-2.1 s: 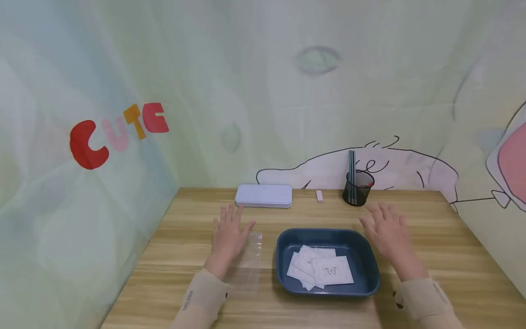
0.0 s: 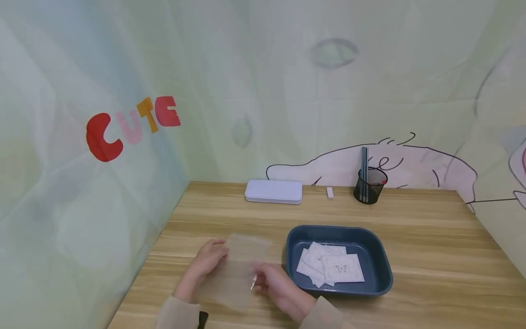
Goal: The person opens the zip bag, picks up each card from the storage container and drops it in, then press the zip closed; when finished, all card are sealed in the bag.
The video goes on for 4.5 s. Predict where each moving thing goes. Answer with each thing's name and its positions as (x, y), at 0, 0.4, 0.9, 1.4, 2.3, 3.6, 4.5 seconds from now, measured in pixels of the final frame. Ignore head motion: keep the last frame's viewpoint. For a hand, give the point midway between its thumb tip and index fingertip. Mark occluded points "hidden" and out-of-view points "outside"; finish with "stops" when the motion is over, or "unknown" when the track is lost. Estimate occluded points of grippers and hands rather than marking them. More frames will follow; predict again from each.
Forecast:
clear plastic zip bag: (238, 271) (243, 255) (274, 238) (317, 241) (317, 214) (307, 236) (302, 229)
left hand: (216, 242) (221, 223) (243, 209) (290, 222) (316, 234) (302, 242) (295, 239)
right hand: (241, 266) (244, 252) (282, 226) (326, 218) (321, 225) (305, 236) (301, 228)

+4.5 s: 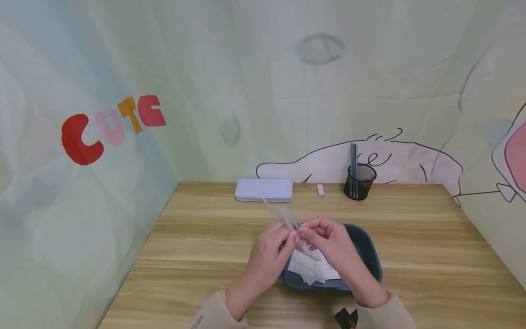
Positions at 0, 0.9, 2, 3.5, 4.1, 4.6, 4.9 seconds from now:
clear plastic zip bag: (292, 228) (271, 232) (256, 243) (252, 236) stops
white butterfly card: (330, 270) hidden hidden (323, 265) (320, 231) (302, 228) (296, 230)
left hand: (284, 239) (292, 253) (281, 237) (262, 231) (265, 230) stops
right hand: (291, 228) (279, 235) (281, 238) (325, 254) (328, 218) (313, 212) (307, 215)

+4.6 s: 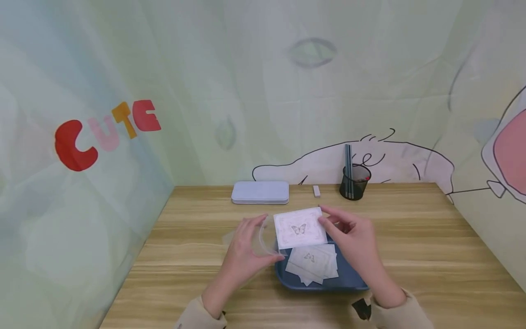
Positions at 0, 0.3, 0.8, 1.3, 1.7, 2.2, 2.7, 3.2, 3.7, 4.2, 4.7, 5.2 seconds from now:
clear plastic zip bag: (254, 239) (254, 238) (253, 240) (252, 246) (256, 250) (255, 248) (244, 237) (244, 238) (243, 238) (246, 238) stops
white butterfly card: (299, 228) (293, 231) (286, 237) (275, 246) (264, 251) hidden hidden hidden hidden hidden hidden hidden
white butterfly card: (310, 259) (310, 259) (310, 259) (310, 259) (310, 259) (310, 259) (310, 259) (311, 256) (309, 248) (315, 237) (314, 228) (299, 235)
left hand: (265, 234) (265, 234) (268, 235) (273, 240) (281, 244) (274, 240) (256, 231) (255, 231) (254, 231) (258, 232) (260, 231) (266, 236)
right hand: (310, 213) (303, 215) (293, 221) (279, 232) (271, 243) (279, 240) (312, 260) (314, 259) (315, 240) (321, 223) (326, 215) (310, 220)

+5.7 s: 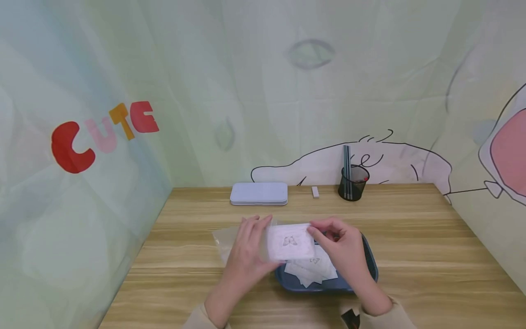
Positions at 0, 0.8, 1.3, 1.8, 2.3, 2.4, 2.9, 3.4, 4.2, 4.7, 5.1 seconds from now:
clear plastic zip bag: (247, 244) (252, 248) (256, 252) (255, 251) (245, 241) stops
white butterfly card: (290, 241) (276, 249) (266, 254) hidden hidden hidden hidden hidden hidden hidden hidden
left hand: (268, 238) (275, 243) (279, 246) (274, 242) (257, 234) stops
right hand: (300, 226) (281, 233) (273, 238) (274, 237) (310, 244) (312, 250) (315, 259) (316, 260) (316, 259) (316, 253) (314, 241)

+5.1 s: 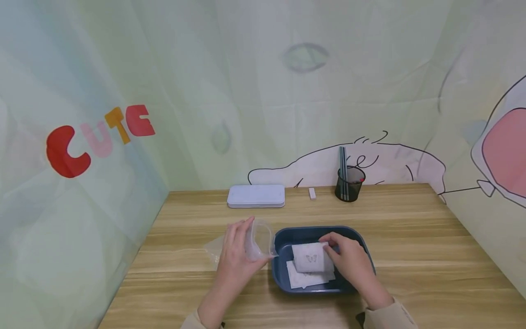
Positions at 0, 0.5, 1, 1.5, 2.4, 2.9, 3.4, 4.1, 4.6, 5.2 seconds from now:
clear plastic zip bag: (242, 244) (243, 244) (244, 245) (246, 246) (249, 249) (250, 251) (255, 253) (258, 257) (254, 252) (245, 250)
white butterfly card: (311, 258) (310, 240) (308, 230) (296, 239) (290, 248) (284, 252) (277, 254) (269, 259) hidden hidden
left hand: (254, 236) (255, 236) (258, 237) (262, 240) (267, 244) (269, 246) (274, 248) (279, 251) (269, 246) (256, 242)
right hand: (311, 242) (316, 228) (317, 220) (307, 224) (298, 232) (290, 234) (276, 238) (272, 246) (284, 241) (310, 265)

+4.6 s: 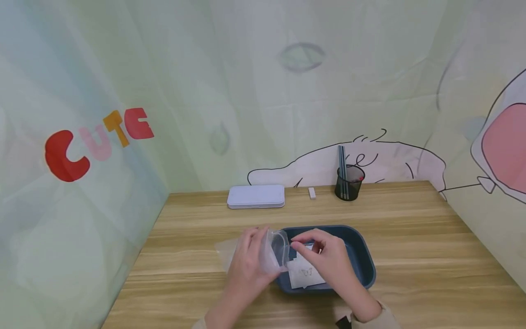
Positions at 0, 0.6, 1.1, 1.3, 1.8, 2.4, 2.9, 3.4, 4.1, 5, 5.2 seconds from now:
white butterfly card: (307, 272) (307, 272) (307, 271) (307, 271) (306, 268) (306, 254) (306, 237) (297, 242) (284, 251) (273, 257) (268, 258)
left hand: (268, 246) (255, 243) (256, 244) (256, 245) (256, 245) (256, 244) (258, 244) (260, 243) (264, 245) (274, 250) (277, 251)
right hand: (283, 241) (310, 265) (310, 266) (310, 267) (310, 260) (309, 236) (317, 224) (312, 229) (296, 236) (274, 242) (275, 246)

